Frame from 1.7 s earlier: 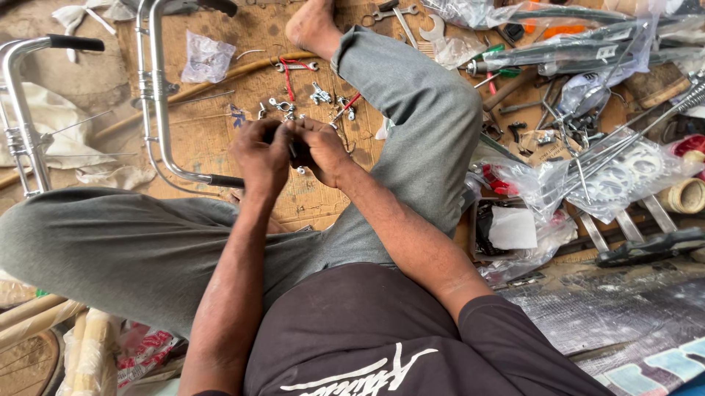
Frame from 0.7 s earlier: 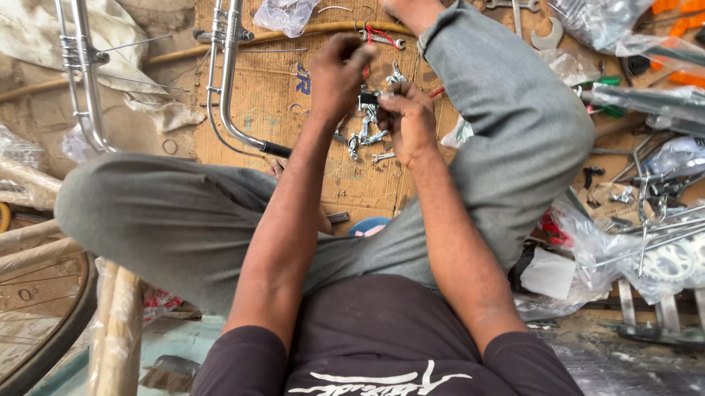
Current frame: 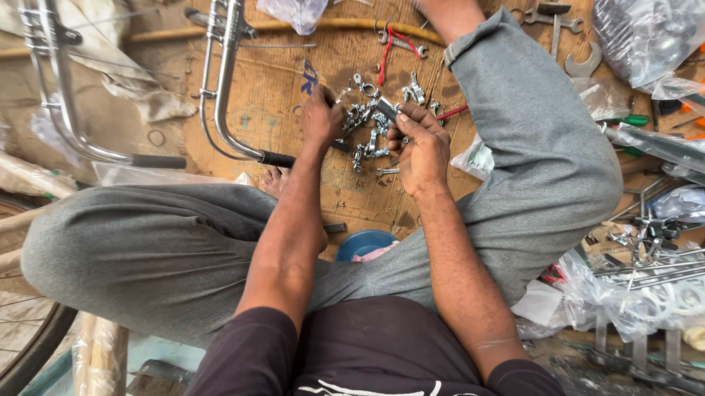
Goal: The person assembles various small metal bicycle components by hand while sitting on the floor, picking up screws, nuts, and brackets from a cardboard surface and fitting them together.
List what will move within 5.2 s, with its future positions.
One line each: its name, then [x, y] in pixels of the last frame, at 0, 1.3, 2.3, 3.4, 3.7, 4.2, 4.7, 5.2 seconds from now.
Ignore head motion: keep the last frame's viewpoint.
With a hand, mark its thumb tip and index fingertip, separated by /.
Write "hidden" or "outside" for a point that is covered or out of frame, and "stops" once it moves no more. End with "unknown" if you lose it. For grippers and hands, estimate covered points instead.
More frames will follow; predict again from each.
U-shaped metal brake stirrup: hidden [256, 284] [240, 264] [242, 258] [238, 241] [250, 248] [233, 263] [229, 269]
black brake pad with metal holder: [387, 109] [289, 233] [296, 261] [313, 231] [310, 222] [321, 209] [306, 230] [303, 227]
left hand: [335, 101]/[327, 97] [319, 293]/[220, 261] [322, 265]/[284, 263] [324, 254]/[295, 253] [320, 249]/[284, 248] [330, 246]/[312, 236] [321, 262]/[307, 258] [316, 268]/[305, 262]
right hand: [403, 117]/[400, 108] [324, 250]/[316, 223] [383, 185]/[382, 187] [339, 235]/[332, 218] [339, 229]/[335, 216] [347, 211]/[343, 204] [348, 226]/[346, 214] [339, 220]/[340, 205]

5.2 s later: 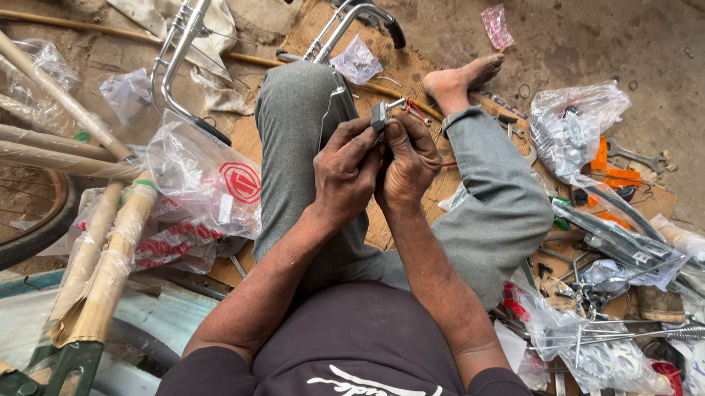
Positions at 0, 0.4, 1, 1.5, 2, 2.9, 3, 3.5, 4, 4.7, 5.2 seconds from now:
U-shaped metal brake stirrup: [324, 124] [323, 122] [321, 121] [324, 118] [328, 115] [321, 118] [324, 117] [316, 126] [315, 124] [328, 153] [308, 156]
black brake pad with metal holder: [378, 116] [376, 117] [375, 117] [379, 119] [379, 124] [376, 124] [378, 125] [375, 124] [375, 124] [330, 81] [302, 81]
left hand: [380, 144]/[385, 121] [380, 144]/[383, 123] [377, 144]/[383, 125] [381, 147]/[383, 129] [378, 150]/[378, 136] [378, 150]/[377, 134] [376, 151]/[377, 135] [374, 152]/[378, 134] [368, 150]/[373, 133] [316, 116]/[312, 107] [290, 102]/[272, 95]
right hand: [395, 127]/[398, 117] [394, 137]/[396, 121] [392, 128]/[387, 132] [398, 143]/[389, 134] [401, 151]/[393, 132] [385, 127]/[390, 133] [395, 131]/[399, 129] [390, 135]/[394, 130] [393, 135]/[399, 125] [414, 122]/[413, 132] [394, 140]/[394, 135]

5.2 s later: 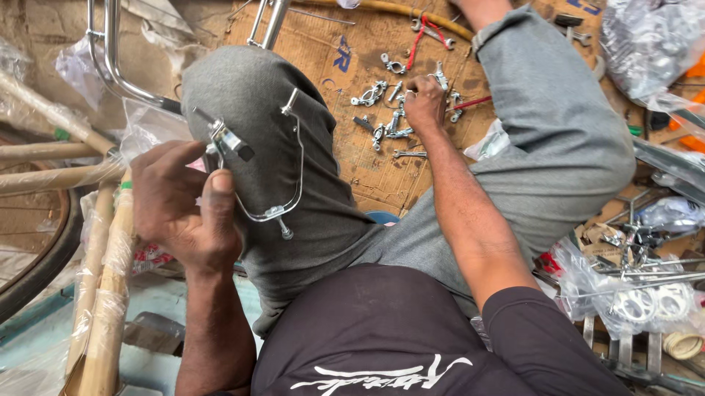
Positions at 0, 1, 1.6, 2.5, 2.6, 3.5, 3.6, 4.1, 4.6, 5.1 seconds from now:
U-shaped metal brake stirrup: [275, 212] [273, 221] [273, 221] [273, 221] [273, 221] [273, 221] [273, 221] [273, 221] [342, 190] [344, 192]
black brake pad with metal holder: [233, 143] [218, 158] [218, 158] [218, 158] [218, 158] [218, 158] [218, 158] [218, 158] [299, 170] [300, 168]
black brake pad with metal holder: [362, 123] [436, 161] [422, 180] [403, 170] [403, 175] [405, 166] [406, 169] [419, 166] [325, 104] [330, 123]
left hand: [226, 170]/[207, 150] [427, 219]/[427, 184] [434, 219]/[436, 199] [426, 210]/[423, 199] [427, 207]/[424, 197] [428, 208]/[429, 188] [428, 212]/[431, 189] [326, 198]/[296, 188] [361, 228]/[355, 215] [365, 226]/[354, 216]
right hand: [409, 94]/[409, 88] [437, 203]/[445, 197] [453, 205]/[445, 190] [446, 198]/[430, 193] [447, 205]/[432, 195] [448, 202]/[426, 203] [449, 206]/[429, 205] [432, 201]/[438, 188] [370, 170]/[363, 150] [372, 180]/[364, 161]

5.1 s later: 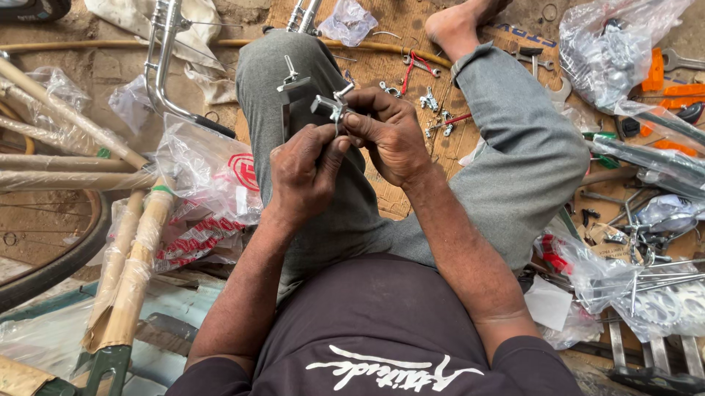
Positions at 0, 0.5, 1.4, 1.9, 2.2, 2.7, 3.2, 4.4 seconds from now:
U-shaped metal brake stirrup: [334, 132] [334, 130] [338, 128] [321, 120] [325, 125] stops
black brake pad with metal holder: [295, 88] [296, 90] [286, 92] [264, 92] [267, 93] [268, 93] [266, 93] [264, 98]
black brake pad with metal holder: [326, 107] [324, 101] [331, 107] [303, 87] [308, 87] [310, 89] [316, 97] [314, 101]
left hand: [348, 141]/[339, 134] [348, 138]/[341, 134] [343, 128]/[319, 97] [329, 126]/[320, 119] [333, 124]/[325, 114] [332, 126]/[319, 111] [332, 127]/[320, 102] [333, 133]/[319, 110]
right hand: [354, 115]/[347, 103] [353, 112]/[346, 98] [353, 114]/[350, 106] [379, 93]/[380, 98] [341, 108]/[342, 105] [332, 97]/[335, 100] [368, 110]/[365, 108] [373, 97]/[361, 88]

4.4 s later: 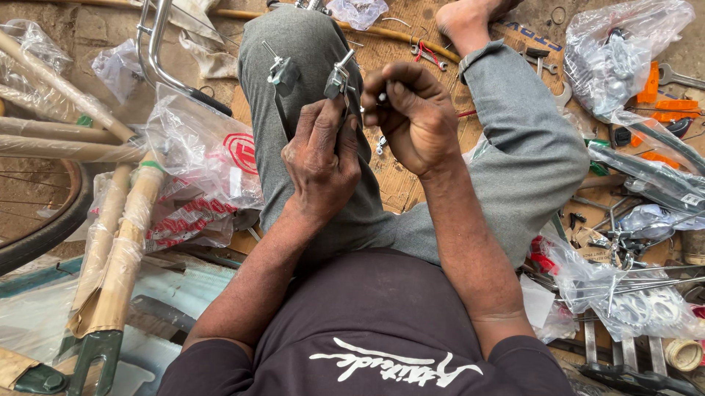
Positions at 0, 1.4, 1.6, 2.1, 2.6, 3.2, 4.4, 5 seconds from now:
U-shaped metal brake stirrup: [346, 110] [350, 111] [353, 113] [349, 116] [350, 111] [349, 115] [345, 113] [316, 118]
black brake pad with metal holder: [335, 82] [338, 84] [342, 86] [340, 89] [340, 86] [340, 85] [333, 88] [332, 101]
left hand: [351, 118]/[341, 92] [353, 120]/[344, 97] [356, 121]/[347, 96] [354, 119]/[345, 94] [353, 119]/[345, 98] [350, 121]/[342, 95] [345, 123]/[343, 93] [343, 134]/[336, 109]
right hand: [396, 84]/[386, 73] [402, 107]/[393, 101] [388, 102]/[385, 94] [357, 103]/[363, 93] [379, 85]/[370, 82] [381, 109]/[366, 93] [353, 82]/[366, 94] [348, 109]/[361, 115]

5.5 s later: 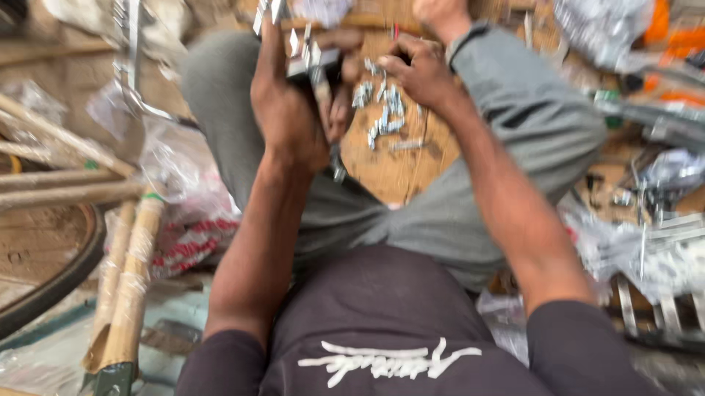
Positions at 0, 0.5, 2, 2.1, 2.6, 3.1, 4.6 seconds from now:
U-shaped metal brake stirrup: [327, 116] [360, 108] [371, 184] [368, 181] [402, 169] [398, 190] [402, 183]
black brake pad with metal holder: [314, 64] [362, 69] [376, 137] [375, 138] [406, 159] [406, 165] [410, 166]
small silver spanner: [405, 144] hidden [374, 171] [367, 165] [422, 152] [426, 182] [421, 165]
left hand: [260, 29]/[348, 44] [323, 21]/[393, 64] [355, 105]/[396, 128] [352, 107]/[392, 128] [399, 135]/[418, 152] [383, 126]/[413, 162] [399, 146]/[419, 179]
right hand: [391, 67]/[394, 69] [383, 118]/[378, 112] [381, 212]/[374, 205] [359, 215]/[367, 202] [437, 123]/[438, 136] [444, 193]/[449, 191] [433, 174]/[425, 168]

